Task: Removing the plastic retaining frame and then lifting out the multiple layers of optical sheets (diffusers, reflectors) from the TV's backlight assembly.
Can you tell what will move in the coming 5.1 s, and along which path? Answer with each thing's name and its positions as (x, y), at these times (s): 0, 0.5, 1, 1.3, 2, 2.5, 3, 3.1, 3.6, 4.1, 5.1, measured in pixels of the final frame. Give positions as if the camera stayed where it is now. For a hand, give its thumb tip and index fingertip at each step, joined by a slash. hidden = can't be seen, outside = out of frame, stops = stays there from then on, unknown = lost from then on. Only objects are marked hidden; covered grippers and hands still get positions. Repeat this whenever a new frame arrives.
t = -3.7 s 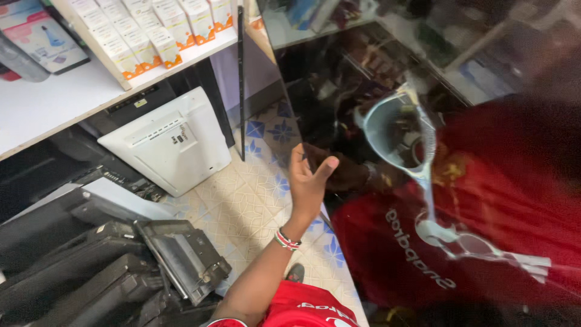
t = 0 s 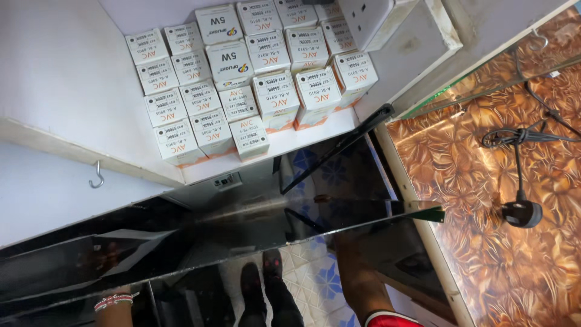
large glossy black LCD panel: (209, 238) (179, 238) (178, 226) (168, 222) (174, 219) (302, 244) stops
left hand: (148, 255)/(114, 238) (91, 254)/(110, 225) (101, 242)/(108, 221) (81, 246)/(100, 233) (109, 244)/(109, 238) outside outside outside outside outside outside
right hand: (328, 203)/(312, 200) (301, 196)/(311, 189) (298, 188)/(304, 180) (302, 186)/(320, 179) outside outside outside outside outside outside outside

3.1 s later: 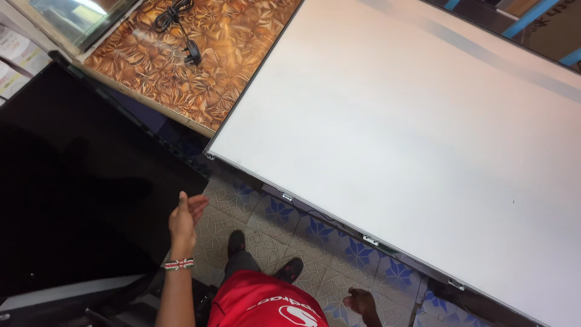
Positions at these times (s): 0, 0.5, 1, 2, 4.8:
left hand: (183, 197)/(205, 201) (197, 142)/(212, 141) (204, 134)/(215, 126) (191, 149)/(213, 177) unknown
right hand: (342, 304)/(339, 297) (336, 267)/(330, 269) (317, 255)/(312, 255) (232, 209)/(228, 208) outside

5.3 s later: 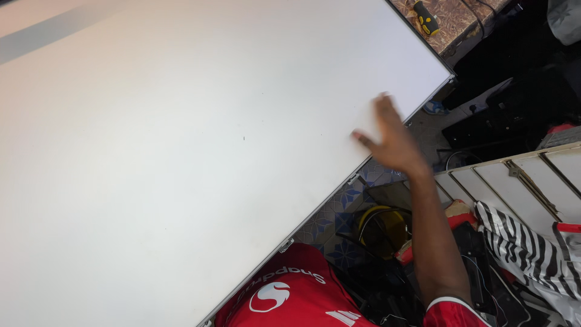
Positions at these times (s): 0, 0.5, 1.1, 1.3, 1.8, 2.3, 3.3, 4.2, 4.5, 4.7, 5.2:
right hand: (354, 138)/(376, 105) (377, 284)/(318, 299) (246, 144)/(255, 98) (282, 311)/outside (151, 303)/(146, 299) outside/(167, 316) (233, 315)/(234, 304) (249, 264)/(242, 269) (267, 175)/(245, 170) (157, 168)/(148, 162) outside

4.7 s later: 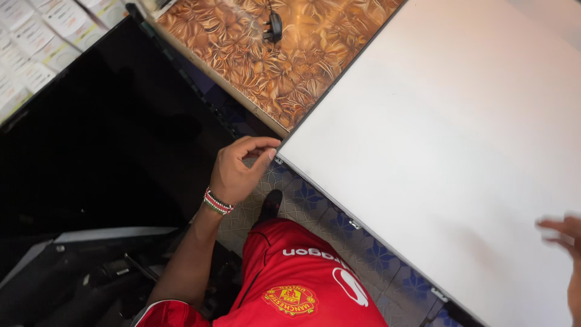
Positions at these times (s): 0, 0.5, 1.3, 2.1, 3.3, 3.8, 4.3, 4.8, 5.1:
left hand: (274, 157)/(279, 149) (280, 164)/(281, 170) (268, 154)/(275, 161) (263, 148)/(273, 148) (274, 150)/(263, 156) (271, 148)/(269, 159) (273, 152)/(271, 160) (273, 149)/(265, 159) (271, 147)/(271, 161)
right hand: (577, 241)/(565, 223) (345, 181)/(317, 174) (294, 153)/(292, 143) (284, 165)/(282, 158) stops

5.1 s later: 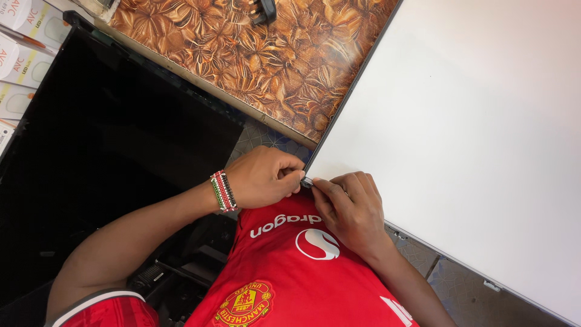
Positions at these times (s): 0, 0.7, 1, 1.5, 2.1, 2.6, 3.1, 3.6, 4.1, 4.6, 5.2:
left hand: (300, 178)/(301, 190) (305, 180)/(300, 183) (304, 177)/(295, 184) (300, 173)/(301, 168) (307, 179)/(299, 180) (313, 183)/(301, 171) (299, 152)/(301, 151) (333, 140)/(336, 120) (328, 138)/(334, 121) (328, 136)/(335, 122) (327, 131)/(336, 118)
right hand: (317, 191)/(319, 188) (316, 192)/(318, 189) (316, 190)/(318, 186) (316, 192)/(319, 185) (316, 193)/(318, 187) (317, 193)/(318, 185) (316, 194)/(319, 184) (368, 134)/(367, 115) (360, 102)/(349, 93) (353, 99)/(352, 90) (358, 97)/(351, 88)

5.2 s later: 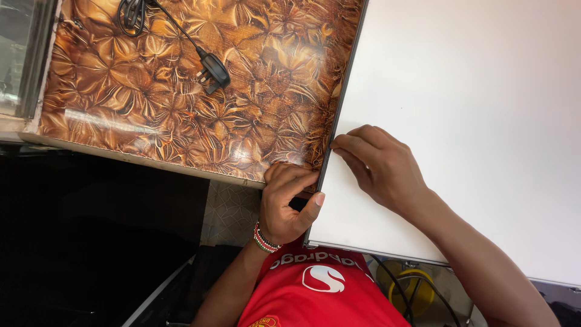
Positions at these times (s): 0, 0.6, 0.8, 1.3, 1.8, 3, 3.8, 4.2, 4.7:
left hand: (322, 200)/(325, 179) (327, 202)/(327, 183) (327, 202)/(327, 187) (333, 207)/(330, 189) (326, 209)/(325, 194) (320, 205)/(324, 182) (319, 208)/(321, 184) stops
right hand: (342, 153)/(333, 147) (349, 158)/(337, 152) (351, 159)/(336, 156) (342, 163)/(336, 152) (341, 161)/(339, 154) (334, 155)/(337, 152) (339, 159)/(342, 159) (332, 160)/(332, 155) (330, 161)/(335, 161)

